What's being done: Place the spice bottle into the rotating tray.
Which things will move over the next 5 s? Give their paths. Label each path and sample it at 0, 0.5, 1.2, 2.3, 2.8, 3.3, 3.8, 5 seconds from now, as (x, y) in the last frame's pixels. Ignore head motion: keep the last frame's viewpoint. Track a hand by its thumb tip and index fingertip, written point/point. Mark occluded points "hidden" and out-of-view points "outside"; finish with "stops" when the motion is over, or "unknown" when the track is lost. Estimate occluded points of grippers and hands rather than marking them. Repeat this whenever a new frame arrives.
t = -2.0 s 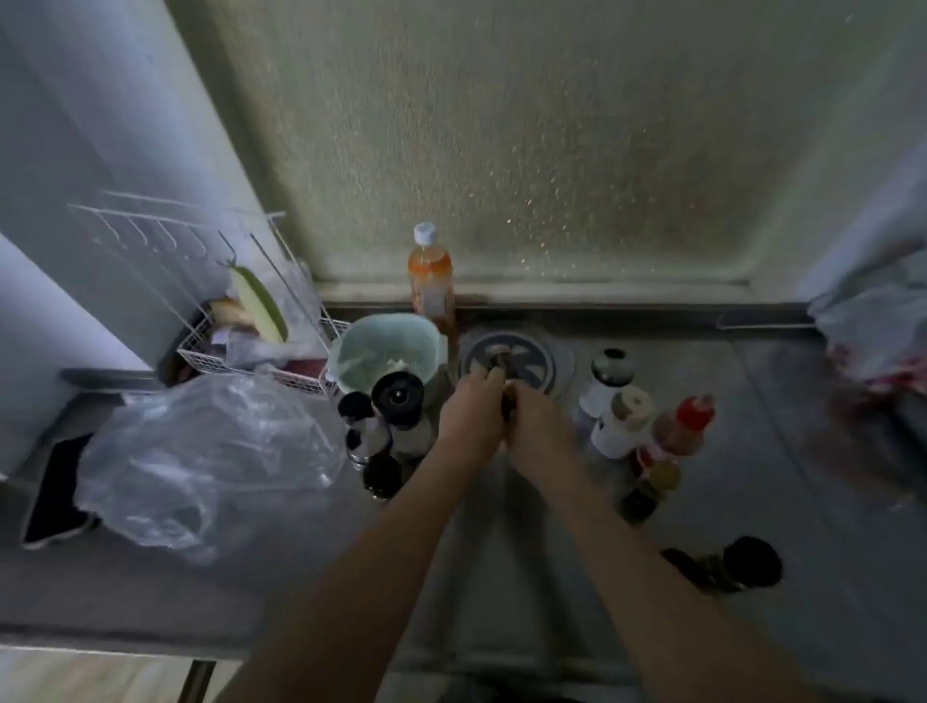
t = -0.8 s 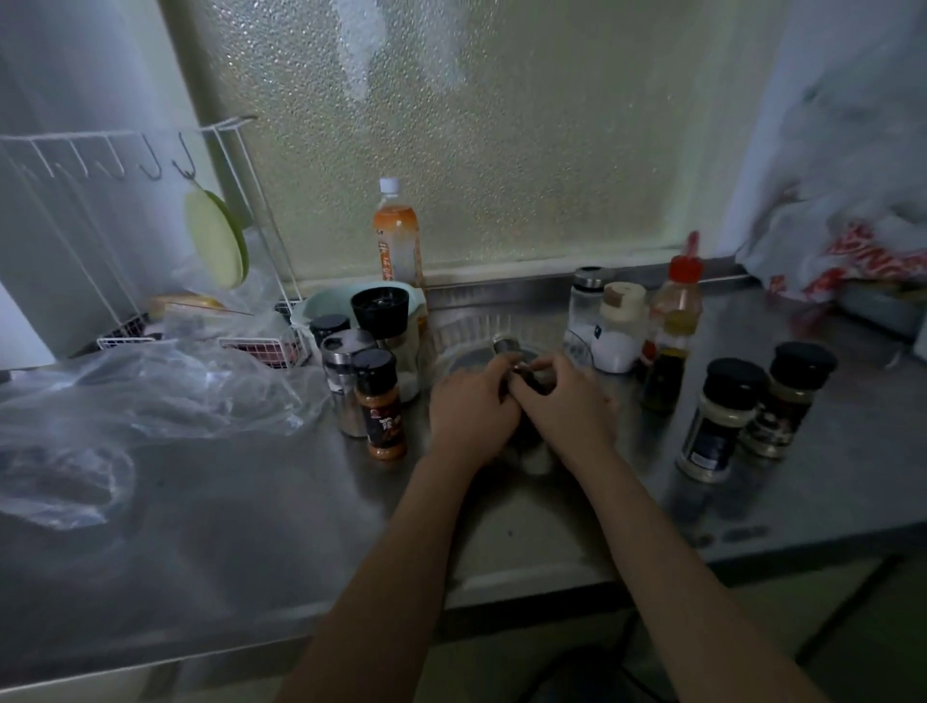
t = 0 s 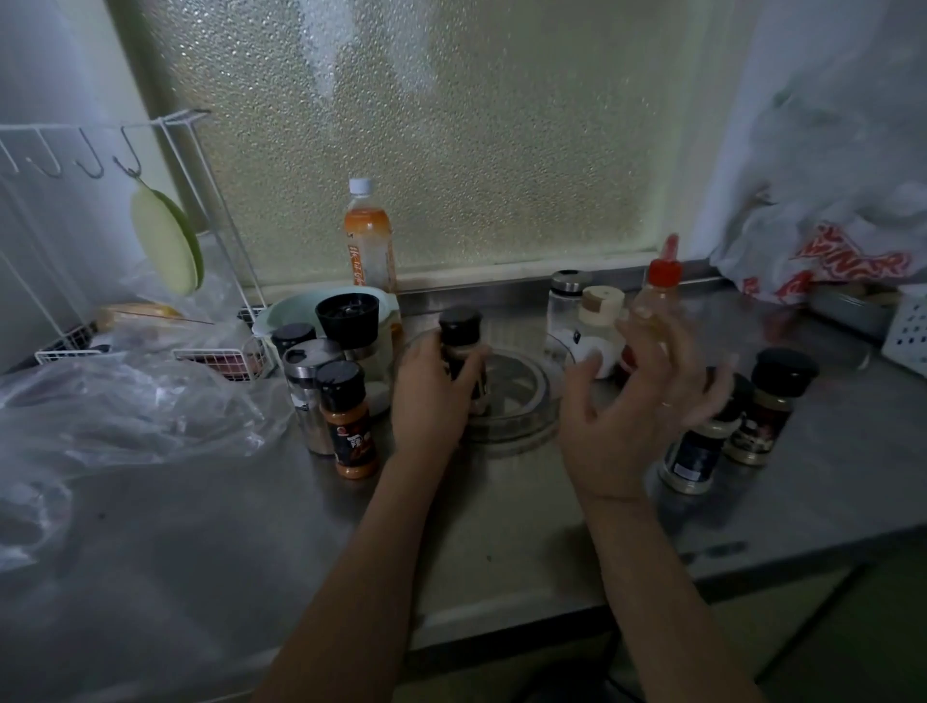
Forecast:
black-capped beige spice bottle: (462, 355) (470, 289) stops
black-capped pale spice bottle: (701, 442) (701, 442) (516, 359) (509, 379) stops
black-capped red chili powder bottle: (348, 420) (348, 420) (355, 387) (473, 275) stops
black-capped brown spice bottle: (768, 407) (768, 407) (768, 407) (777, 388) (731, 376) (560, 369) (518, 374) (518, 374)
steel-lidded glass shaker of brown spice: (311, 394) (311, 394) (311, 394) (317, 365) (299, 368) (412, 340) (438, 359) (427, 274)
small dark bottle with yellow cap: (648, 371) (648, 371) (648, 371) (648, 371) (648, 371) (648, 371) (653, 365) (569, 349)
left hand: (483, 345)/(462, 344) (426, 350)/(385, 305) (380, 392)/(331, 340) (357, 374)/(300, 322) (342, 355)/(255, 348) (451, 344)/(372, 311) (461, 357)/(400, 311) (310, 339)/(275, 330)
right hand: (601, 349)/(628, 319) (665, 410)/(725, 346) (494, 363)/(520, 313) (744, 372)/(848, 342) (670, 373)/(737, 352) (532, 364)/(549, 357) (635, 362)/(696, 335) (549, 355)/(557, 334)

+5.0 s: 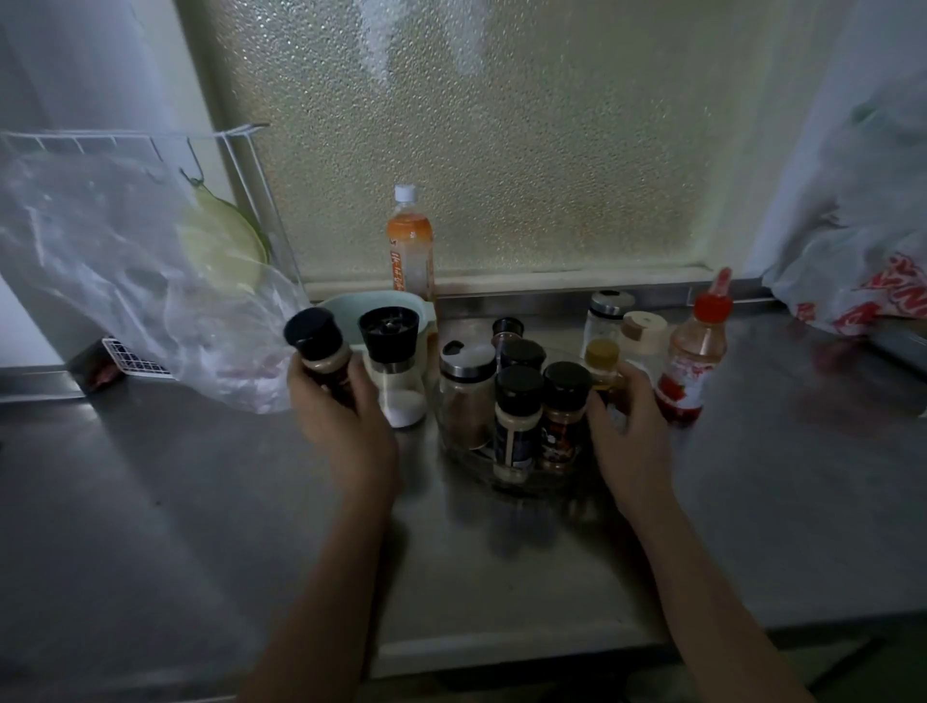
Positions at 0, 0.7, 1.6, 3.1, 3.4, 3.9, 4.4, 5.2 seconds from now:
clear rotating tray: (524, 435) (524, 435) (524, 435) (532, 438) (531, 435) (547, 435) (547, 435) (539, 440)
black-capped red chili powder bottle: (507, 332) (507, 332) (561, 343) (529, 406) stops
black-capped pepper bottle: (327, 362) (429, 355) (460, 365) (461, 329) stops
small dark bottle with yellow cap: (605, 380) (544, 353) hidden (502, 330) stops
black-topped glass salt grinder: (394, 365) (394, 365) (394, 365) (385, 342) (378, 347) (480, 382) (497, 401) (472, 373)
left hand: (353, 356)/(320, 344) (450, 366)/(423, 341) (476, 381)/(459, 342) (426, 373)/(377, 364) (431, 371)/(382, 357) (503, 409)/(447, 375) (510, 426)/(469, 370) (485, 417)/(443, 384)
right hand: (585, 385)/(595, 363) (529, 325)/(548, 295) (529, 352)/(550, 316) (512, 437)/(528, 395) (520, 442)/(529, 413) (495, 396)/(486, 357) (488, 405)/(507, 369) (657, 356)/(703, 349)

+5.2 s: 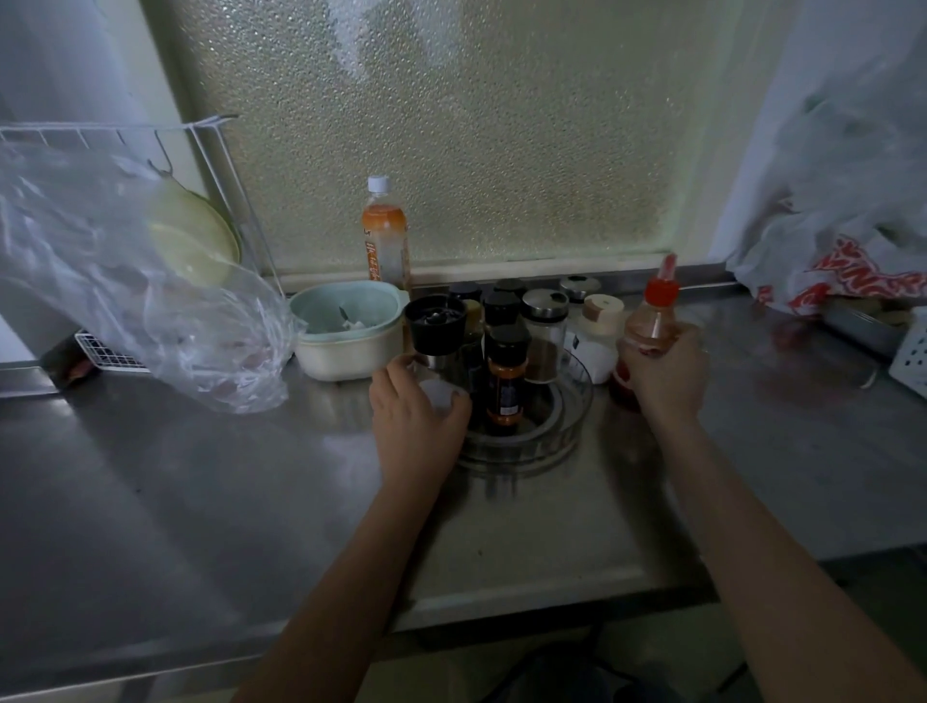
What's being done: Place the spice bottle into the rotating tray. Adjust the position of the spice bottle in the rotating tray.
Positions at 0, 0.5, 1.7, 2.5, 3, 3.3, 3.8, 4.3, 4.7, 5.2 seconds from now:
black-topped glass salt grinder: (437, 352) (436, 353) (438, 350) (439, 348) (440, 354) (441, 354) (442, 356) (443, 356) (449, 359) (460, 363)
red-nozzle chili sauce bottle: (647, 333) (530, 349) (515, 336) (515, 336) (515, 336) (515, 336) (510, 322) (535, 258) (653, 273) (651, 366)
beige-capped salt shaker: (595, 338) (595, 338) (566, 360) (559, 316) stops
steel-lidded glass shaker of white powder: (578, 294) (578, 294) (578, 294) (628, 307) (566, 355) (545, 384) (541, 374) stops
left hand: (456, 398)/(416, 368) (456, 397)/(416, 366) (457, 393)/(418, 366) (462, 389)/(418, 362) (464, 392)/(421, 365) (465, 394)/(422, 360) (472, 388)/(427, 370) (474, 393)/(430, 371) (475, 389)/(434, 376) (487, 395)/(446, 384)
right hand: (620, 336)/(663, 328) (552, 344)/(582, 306) (561, 347)/(573, 331) (606, 304)/(650, 272) (544, 357)/(595, 303) (526, 390)/(560, 333) (508, 301)/(526, 272) (569, 221)/(596, 194) (708, 226)/(741, 207) (658, 318)/(683, 295)

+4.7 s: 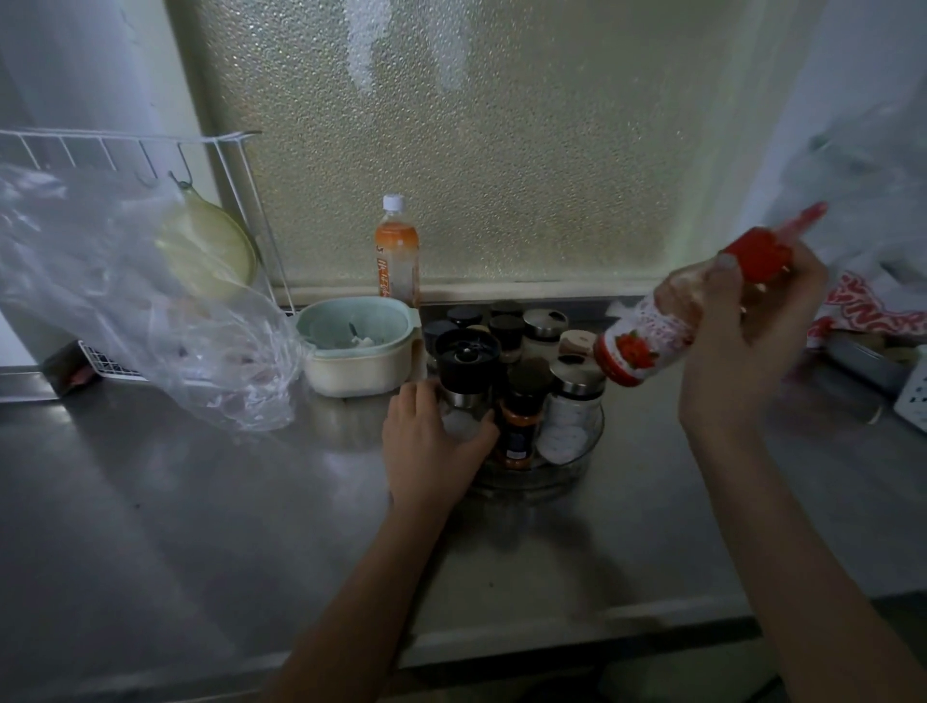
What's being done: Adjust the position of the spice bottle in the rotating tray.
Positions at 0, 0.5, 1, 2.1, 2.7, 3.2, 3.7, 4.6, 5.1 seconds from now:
steel-lidded glass shaker of brown spice: (545, 332) (545, 332) (545, 332) (545, 332) (545, 332) (545, 332) (570, 354) (567, 424) (567, 424)
black-topped glass salt grinder: (465, 383) (481, 388) (469, 350) stops
red-nozzle chili sauce bottle: (684, 310) (673, 400) (630, 402) (474, 386) (487, 399) (470, 432) (426, 411) (379, 412) (326, 408)
beige-capped salt shaker: (577, 346) (577, 346) (577, 346) (577, 346) (627, 360) (530, 422) (493, 414) (460, 404) (656, 359)
left hand: (488, 413)/(446, 398) (501, 420)/(459, 407) (596, 476)/(544, 405) (506, 435)/(464, 399) (522, 428)/(488, 407) (441, 454)/(501, 432) (406, 408)/(469, 394) (358, 409)/(434, 392) (315, 400)/(368, 367)
right hand: (733, 264)/(766, 247) (675, 350)/(700, 327) (621, 325)/(659, 316) (574, 446)/(567, 441) (606, 353)/(647, 318) (502, 387)/(521, 354) (540, 371)/(563, 319) (495, 376)/(513, 310) (638, 338)/(689, 284)

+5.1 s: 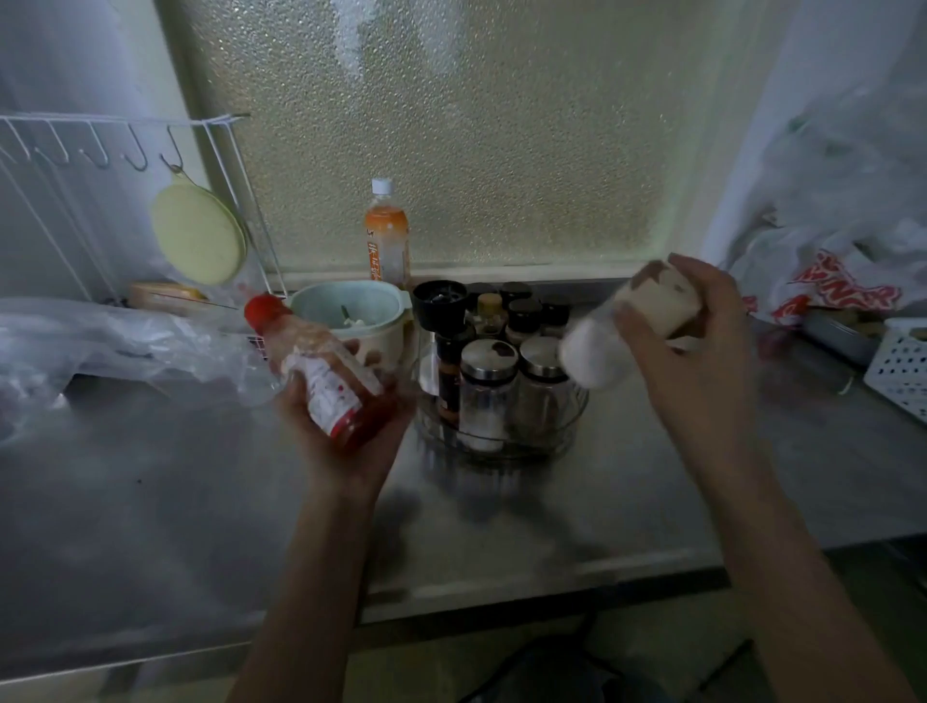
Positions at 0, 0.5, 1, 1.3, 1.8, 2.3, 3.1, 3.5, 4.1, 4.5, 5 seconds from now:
black-capped pepper bottle: (553, 315) (553, 315) (553, 315) (553, 315) (553, 315) (553, 315) (553, 315) (553, 315) (553, 315) (553, 315) (516, 422)
red-nozzle chili sauce bottle: (322, 374) (387, 363) (395, 366) (425, 375) (455, 377) (458, 372) (433, 349) (447, 342) (448, 343) stops
beige-capped salt shaker: (630, 325) (595, 352) (543, 390) (424, 337) stops
left hand: (311, 369)/(361, 341) (421, 372)/(407, 357) (429, 371)/(405, 361) (458, 387)/(428, 368) (489, 402)/(455, 380) (495, 407)/(461, 380) (455, 375)/(427, 351) (462, 378)/(431, 355) (464, 376)/(439, 357) (461, 379)/(438, 356) (459, 378)/(435, 349)
right hand: (615, 307)/(662, 255) (580, 338)/(607, 297) (553, 368)/(553, 332) (522, 389)/(507, 368) (495, 418)/(535, 387) (528, 403)/(545, 370) (467, 408)/(517, 369) (539, 398)/(558, 391) (587, 316)/(597, 291) (484, 289)/(475, 291) (525, 410)/(555, 396)

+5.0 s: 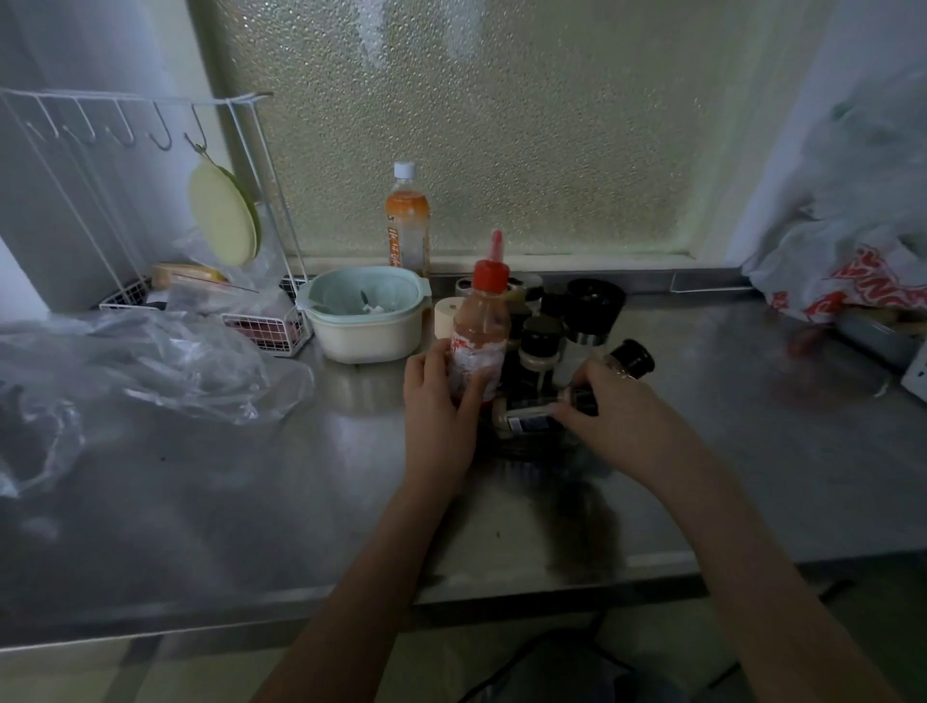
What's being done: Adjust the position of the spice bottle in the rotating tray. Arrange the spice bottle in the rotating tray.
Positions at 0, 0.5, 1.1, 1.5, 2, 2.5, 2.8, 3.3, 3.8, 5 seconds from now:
black-capped brown spice bottle: (616, 370) (602, 382) (590, 392) (546, 375) (537, 366) stops
black-capped pepper bottle: (543, 415) (538, 378) (520, 383) (502, 384) (493, 378) (491, 375) (486, 375) (501, 379) (497, 359) (508, 358)
small dark bottle with yellow cap: (544, 309) (544, 309) (544, 309) (544, 309) (544, 309) (544, 309) (546, 304) (632, 294) (566, 385) (560, 395)
black-topped glass salt grinder: (587, 322) (587, 322) (587, 322) (587, 322) (584, 344) (583, 355) stops
left hand: (480, 368)/(456, 338) (515, 407)/(495, 361) (536, 404)/(508, 368) (532, 405)/(499, 367) (525, 404)/(485, 356) (521, 401)/(488, 352) (517, 400)/(474, 351) (539, 403)/(496, 360) (502, 395)/(476, 376) (505, 404)/(501, 410)
right hand: (547, 402)/(577, 389) (525, 359)/(537, 316) (592, 362)/(632, 361) (518, 372)/(522, 350) (564, 365)/(605, 349) (562, 275)/(563, 239) (543, 297)/(547, 287) (686, 212)/(685, 191) (515, 402)/(562, 369) (543, 402)/(554, 383)

